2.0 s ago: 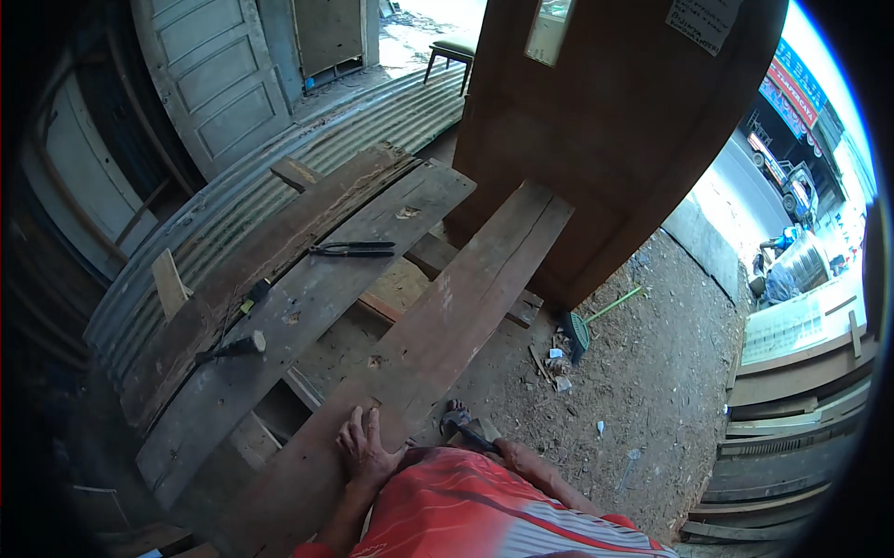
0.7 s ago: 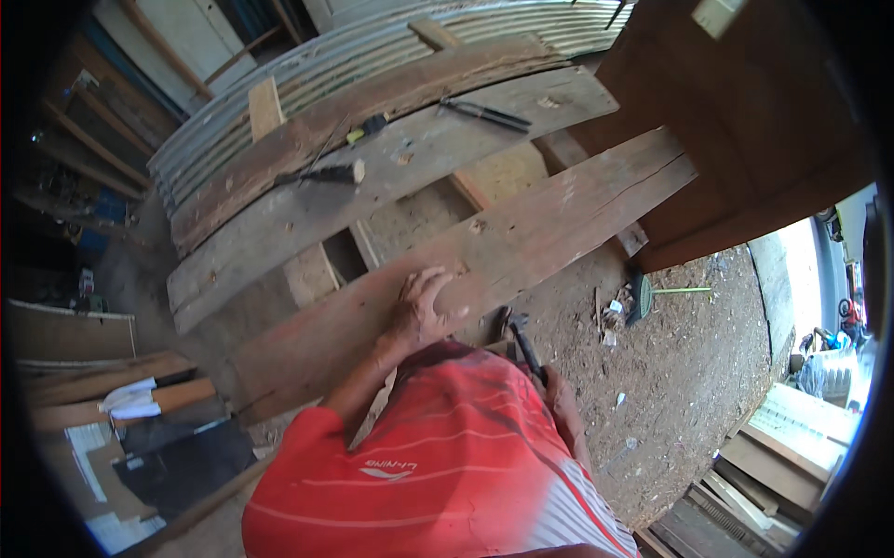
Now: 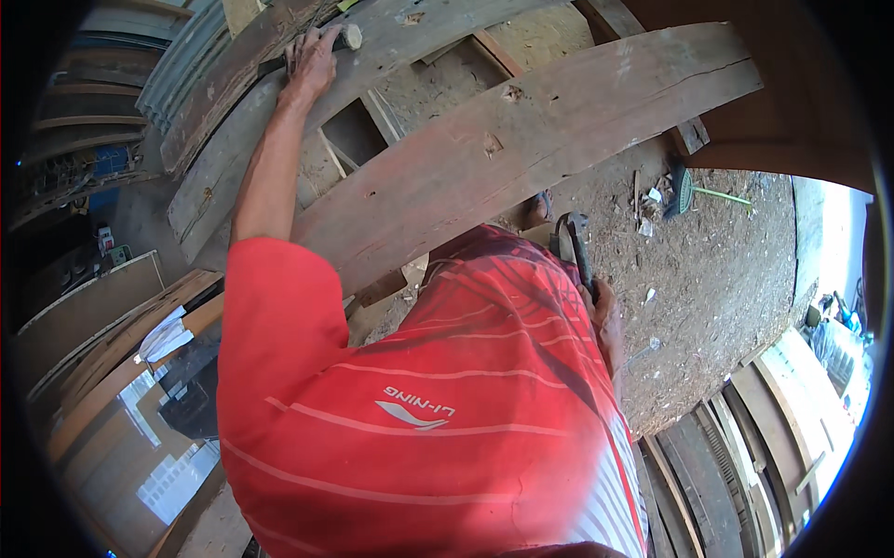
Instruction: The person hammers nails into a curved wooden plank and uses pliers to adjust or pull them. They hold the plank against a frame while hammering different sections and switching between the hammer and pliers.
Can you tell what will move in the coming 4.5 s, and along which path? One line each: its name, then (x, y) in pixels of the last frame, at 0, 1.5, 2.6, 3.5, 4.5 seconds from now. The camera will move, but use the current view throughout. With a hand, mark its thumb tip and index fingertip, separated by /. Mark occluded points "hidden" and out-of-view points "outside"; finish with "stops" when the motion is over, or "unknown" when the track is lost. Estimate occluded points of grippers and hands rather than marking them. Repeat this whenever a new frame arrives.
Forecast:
claw hammer with black grip: (583, 261) (611, 241) (632, 240) (631, 232) (694, 198)
chisel with dark mushroomed handle: (310, 50) (565, 97) (586, 168) (579, 152) (580, 141)
left hand: (326, 58)/(334, 26) (613, 118)/(591, 77) (644, 202)/(651, 165) (638, 177)/(637, 139) (631, 150)/(622, 127)
right hand: (580, 286)/(588, 291) (602, 268)/(601, 279) (625, 259)/(627, 276) (625, 251)/(625, 263) (706, 223)/(707, 229)

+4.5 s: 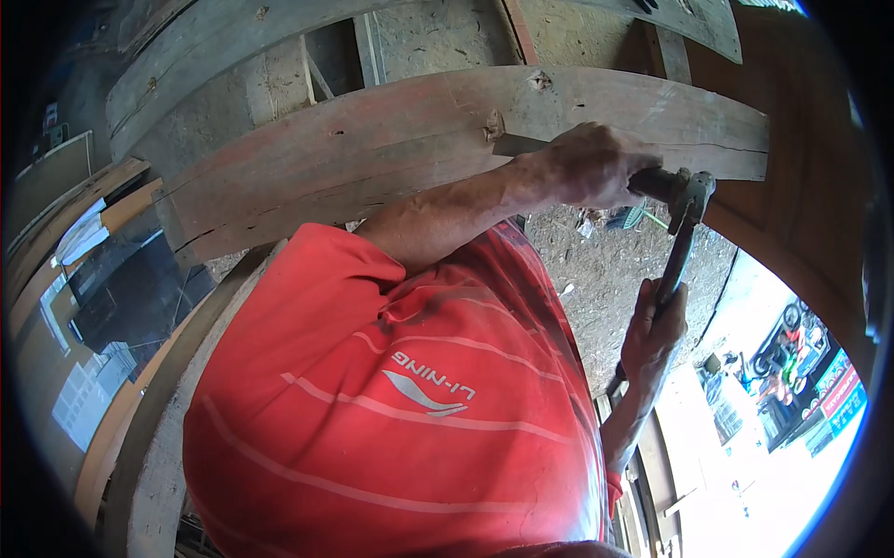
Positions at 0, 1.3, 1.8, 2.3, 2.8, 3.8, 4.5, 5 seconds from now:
claw hammer with black grip: (675, 265) (666, 262) (644, 267) (620, 257) (592, 247) (531, 197) (591, 168) (575, 113)
chisel with dark mushroomed handle: (598, 166) (589, 161) (550, 162) (420, 106) (423, 95) (395, 64) (419, 69) (440, 54)
left hand: (638, 194)/(642, 170) (630, 187)/(633, 161) (584, 186)/(600, 164) (490, 122)/(458, 66) (484, 112)/(457, 55) (458, 68)/(442, 29) (449, 76)/(395, 44) (443, 74)/(385, 47)
right hand: (677, 293)/(674, 295) (646, 270)/(642, 278) (621, 281)/(613, 288) (601, 269)/(596, 282) (571, 265)/(571, 272) (520, 231)/(535, 219) (605, 198)/(613, 184) (593, 141)/(601, 125)

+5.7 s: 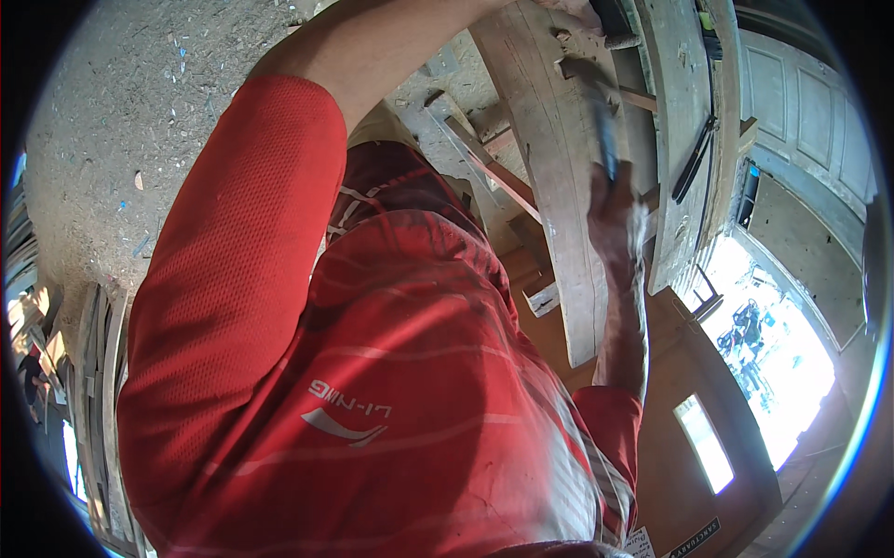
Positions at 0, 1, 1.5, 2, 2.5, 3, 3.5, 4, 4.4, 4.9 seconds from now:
long reddish-brown wooden plank: (545, 86) (545, 86) (545, 86) (545, 86) (545, 86) (545, 86) (545, 86) (545, 86) (527, 65) (643, 69)
claw hammer with black grip: (606, 142) (613, 139) (625, 139) (621, 137) (606, 142) (727, 112) (680, 142) stops
chisel with dark mushroomed handle: (612, 20) (609, 19) (620, 19) (620, 14) outside outside outside outside outside outside
black long-handled pincer pliers: (694, 159) (694, 159) (694, 159) (694, 159) (694, 159) (694, 159) (687, 150) (656, 236) (562, 280) (562, 228)
left hand: (594, 20)/outside (607, 39)/outside (601, 34)/outside (601, 42)/outside (594, 29)/outside (585, 25)/(616, 21) outside (577, 47)/(636, 47) (469, 23)/(536, 60) outside/(657, 21)
right hand: (603, 171)/(612, 175) (610, 168)/(621, 175) (608, 168)/(619, 176) (605, 168)/(614, 179) (583, 171)/(593, 181) (690, 115)/(690, 120) (677, 160)/(689, 161) (677, 239)/(667, 228) (573, 279)/(576, 262) (518, 238)/(547, 212)

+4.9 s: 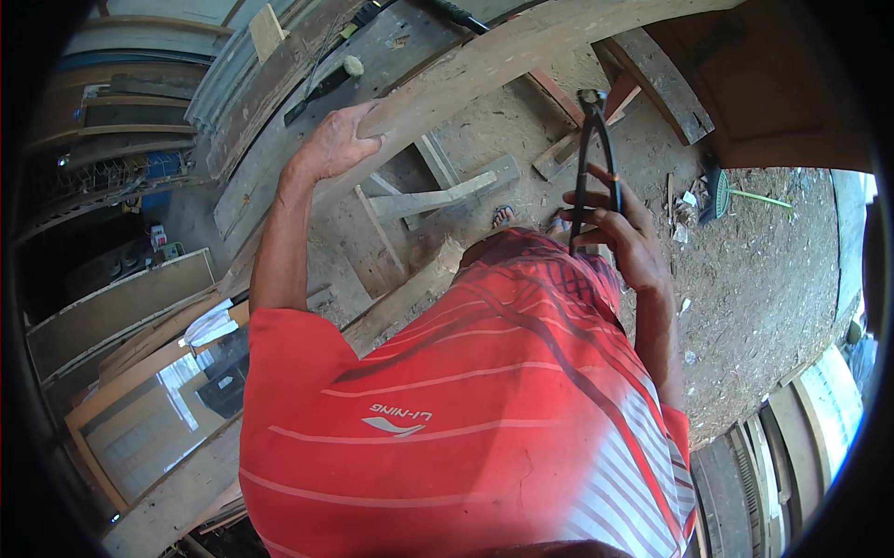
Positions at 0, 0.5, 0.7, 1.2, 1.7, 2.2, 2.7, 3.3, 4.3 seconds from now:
long reddish-brown wooden plank: (436, 95) (420, 103) (421, 100) (422, 105) (421, 102) (420, 100) (420, 104) (456, 129) (474, 169)
black long-handled pincer pliers: (595, 167) (466, 178) (468, 171) (473, 167) (476, 154) (478, 151) (502, 137) (593, 121) hidden
left hand: (381, 140)/(386, 103) (394, 126)/(393, 90) (397, 126)/(396, 89) (402, 132)/(403, 95) (399, 127)/(400, 91) (399, 127)/(400, 92) (397, 126)/(394, 92) (411, 160)/(411, 116) (453, 225)/(461, 173)
right hand: (602, 212)/(589, 169) (485, 206)/(470, 174) (482, 196)/(471, 168) (485, 195)/(480, 166) (484, 187)/(487, 164) (486, 185)/(490, 167) (515, 165)/(516, 151) (589, 101)/(572, 102) (582, 70)/(558, 65)

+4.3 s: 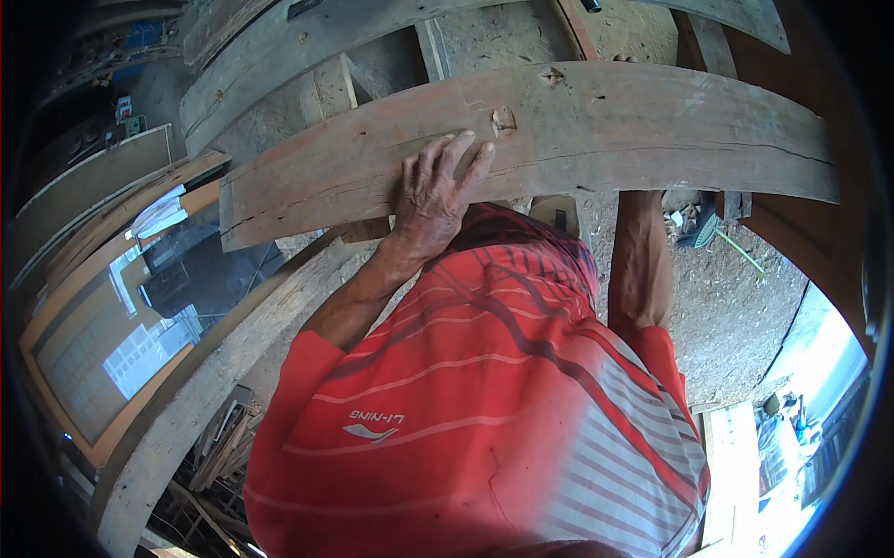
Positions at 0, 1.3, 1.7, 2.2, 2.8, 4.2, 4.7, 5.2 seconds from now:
long reddish-brown wooden plank: (500, 137) (518, 186) (521, 179) (522, 177) (524, 176) (530, 162) (527, 154) (501, 48)
black long-handled pincer pliers: hidden hidden hidden hidden hidden (581, 232) (584, 232) (613, 106)
left hand: (458, 194)/(492, 147) (485, 222)/(508, 193) (484, 235)/(512, 182) (494, 230)/(507, 179) (510, 236)/(496, 167) (495, 232)/(518, 186) (481, 225)/(518, 172) (457, 74)/(446, 31)
right hand: (660, 87)/(637, 67) (628, 145)/(605, 132) (628, 150)/(605, 136) (627, 155)/(604, 141) (624, 165)/(601, 151) (613, 202)/(597, 185) (620, 202)/(602, 182) (613, 88)/(612, 74)

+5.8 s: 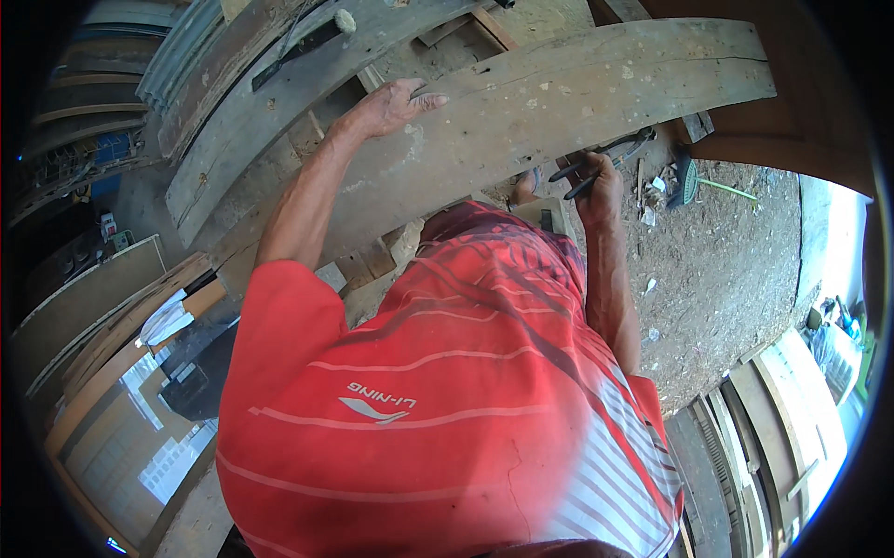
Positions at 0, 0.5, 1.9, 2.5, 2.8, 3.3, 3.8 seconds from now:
long reddish-brown wooden plank: (468, 133) (486, 129) (468, 136) stops
claw hammer with black grip: outside outside (560, 117) (536, 169) (517, 178) (523, 177) (532, 178)
black long-handled pincer pliers: (601, 158) (598, 57) outside stops
left hand: (445, 102)/(417, 86) (475, 149)/(432, 76) (446, 88)/(429, 93) (444, 87)/(423, 97) (446, 85)/(426, 92) (446, 83)/(428, 97) (445, 77)/(431, 93)
right hand: (593, 154)/(585, 147) (593, 81)/(605, 59) (545, 163)/(551, 166) (521, 215)/(538, 209) (511, 209)/(529, 214) (516, 206)/(534, 208) (528, 208)/(545, 211)

